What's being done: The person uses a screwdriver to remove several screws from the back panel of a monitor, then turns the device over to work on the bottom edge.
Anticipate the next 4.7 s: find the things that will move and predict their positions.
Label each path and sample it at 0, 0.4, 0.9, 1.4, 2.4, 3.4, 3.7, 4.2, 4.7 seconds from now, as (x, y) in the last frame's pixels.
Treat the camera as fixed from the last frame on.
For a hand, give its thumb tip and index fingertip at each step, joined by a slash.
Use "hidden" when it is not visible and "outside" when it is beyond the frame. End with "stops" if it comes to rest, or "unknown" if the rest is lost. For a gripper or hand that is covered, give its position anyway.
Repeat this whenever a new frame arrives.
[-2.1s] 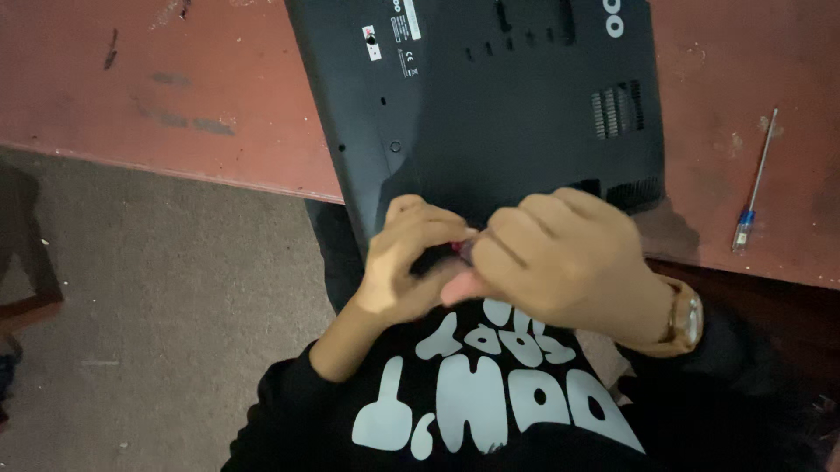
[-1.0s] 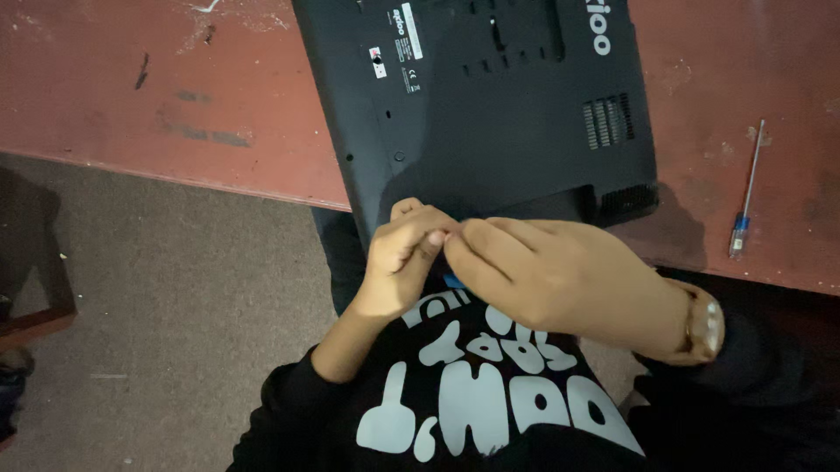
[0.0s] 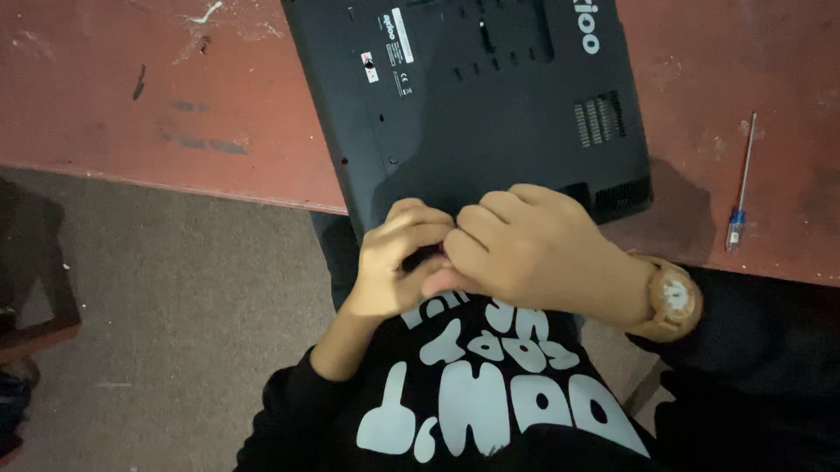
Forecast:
red-handled screwdriver: (446, 249) (442, 241) hidden hidden (428, 261) (655, 304) (725, 320) (735, 273) (646, 251)
tiny screw: hidden hidden hidden hidden hidden (463, 246) (534, 252) (603, 247) hidden
left hand: (438, 262)/(457, 235) (431, 242)/(453, 230) (434, 249)/(457, 223) (424, 234)/(437, 256) (197, 61)/(197, 54) (461, 244)/(465, 240) (523, 248)/(526, 246) (567, 256)/(572, 212) (526, 253)/(530, 229)
right hand: (427, 300)/(484, 258) (422, 291)/(480, 256) (468, 233)/(457, 250) (403, 284)/(428, 244) (405, 264)/(436, 249) (742, 345)/(688, 277) (816, 360)/(779, 309) (820, 296)/(785, 272) (675, 246)/(653, 236)

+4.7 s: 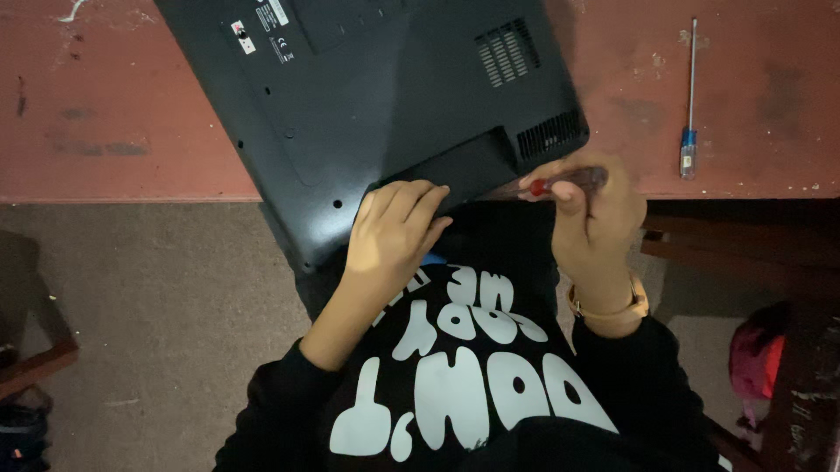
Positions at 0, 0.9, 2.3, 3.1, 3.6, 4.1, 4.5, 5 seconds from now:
red-handled screwdriver: (541, 187) (499, 207) hidden (493, 215) (486, 210) (497, 212) (502, 198) (493, 204)
left hand: (448, 213)/(443, 187) (462, 202)/(456, 188) (477, 200)/(498, 213) (473, 212)/(499, 215) (479, 195)/(495, 211) (484, 202)/(496, 211) (492, 214)/(509, 194) (482, 206)/(501, 199)
right hand: (563, 176)/(550, 170) (481, 217)/(494, 186) (509, 211)/(490, 209) (483, 244)/(515, 217) (495, 247)/(502, 202) (487, 254)/(515, 217) (487, 224)/(536, 200) (471, 237)/(524, 214)

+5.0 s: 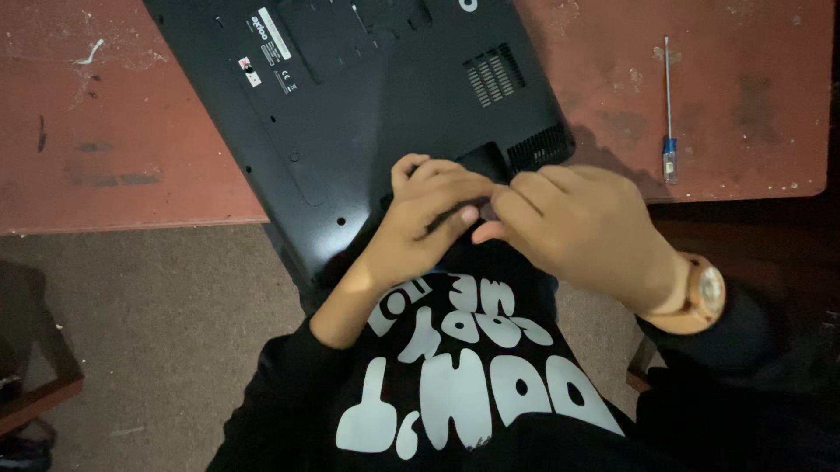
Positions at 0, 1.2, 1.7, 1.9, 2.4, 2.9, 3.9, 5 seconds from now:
red-handled screwdriver: (488, 211) hidden hidden hidden (487, 238) (711, 201) (727, 280) (731, 213)
tiny screw: hidden hidden hidden hidden hidden hidden (556, 240) (599, 191)
left hand: (479, 213)/(496, 206) (478, 208)/(489, 219) (468, 203)/(481, 227) (477, 206)/(488, 224) (73, 115)/(57, 83) (98, 109)/(77, 109) (552, 238)/(552, 237) (544, 216)/(551, 198)
right hand: (469, 242)/(518, 219) (478, 216)/(508, 217) (512, 217)/(489, 211) (484, 215)/(496, 217) (466, 259)/(544, 259) (722, 249)/(752, 222) (801, 308)/(774, 278) (787, 226)/(816, 198)

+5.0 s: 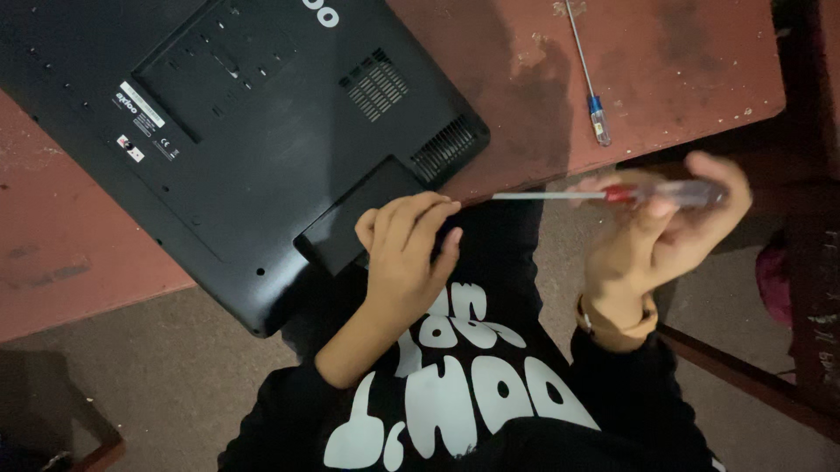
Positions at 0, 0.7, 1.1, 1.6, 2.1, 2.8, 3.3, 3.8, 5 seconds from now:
red-handled screwdriver: (617, 194) (548, 104) (534, 100) (514, 111) hidden hidden hidden (505, 98) (513, 103)
tiny screw: (483, 197) (485, 113) hidden hidden hidden hidden hidden hidden hidden
left hand: (455, 225)/(455, 206) (422, 217)/(414, 191) (421, 214)/(416, 191) (495, 143)/(497, 113) (526, 110)/(550, 82) (495, 105)/(527, 94) (497, 114)/(506, 125) (491, 108)/(505, 99) (509, 124)/(512, 102)
right hand: (672, 200)/(698, 161) (535, 92)/(589, 64) (528, 102)/(561, 65) (520, 113)/(527, 98) (530, 102)/(563, 95) (549, 111)/(518, 56) (550, 119)/(509, 90) (590, 110)/(521, 76) (498, 130)/(561, 94)

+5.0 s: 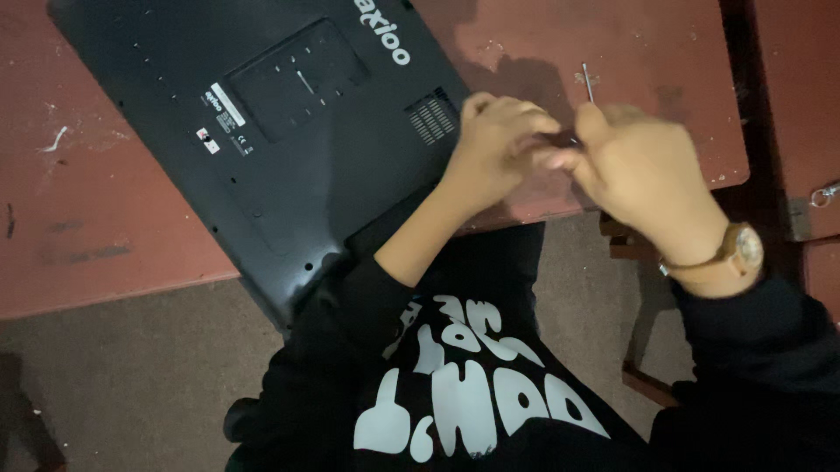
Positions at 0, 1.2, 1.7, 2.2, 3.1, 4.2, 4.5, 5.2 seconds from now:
black Axioo monitor: (295, 115) (295, 115) (295, 115) (295, 115) (312, 112) (397, 97) (391, 101) (375, 119)
red-handled screwdriver: (562, 139) (547, 147) (536, 140) (576, 139) (434, 35) (634, 74) (587, 18) (609, 160)
left hand: (560, 154)/(558, 138) (553, 156)/(545, 155) (532, 153)/(525, 154) (550, 161)/(542, 164) (366, 290)/(321, 260) (326, 233)/(263, 193) (417, 291)/(376, 226) (254, 263)/(218, 228)
right hand: (550, 158)/(599, 137) (548, 137)/(585, 151) (550, 148)/(562, 143) (564, 128)/(595, 176) (437, 40)/(417, 24) (621, 85)/(626, 94) (591, 37)/(592, 34) (568, 162)/(568, 118)

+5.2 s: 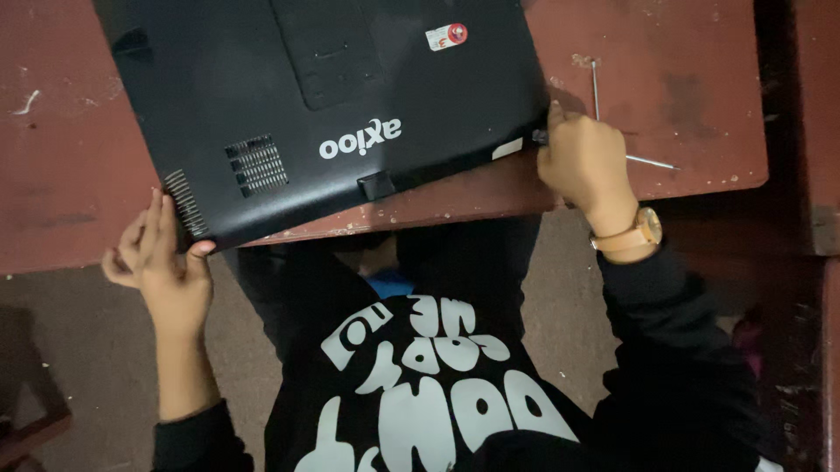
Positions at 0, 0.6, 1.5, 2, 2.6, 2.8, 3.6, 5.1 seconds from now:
black Axioo monitor: (328, 92) (320, 48) outside (228, 24) stops
red-handled screwdriver: (597, 151) (569, 192) (526, 169) (533, 173) (473, 225) (447, 225) (432, 226) (441, 182)
left hand: (203, 239)/(169, 200) (239, 229)/(164, 193) (143, 163)/(82, 118) (6, 131)/(20, 115) (399, 189)/(391, 185) (389, 184)/(379, 193) (391, 186)/(378, 193) (393, 196)/(393, 190)
right hand: (553, 150)/(556, 102) (530, 168)/(557, 117) (536, 164)/(517, 146) (535, 169)/(528, 156) (497, 230)/(497, 222) (456, 229)/(460, 226) (443, 237)/(447, 232) (443, 180)/(487, 136)

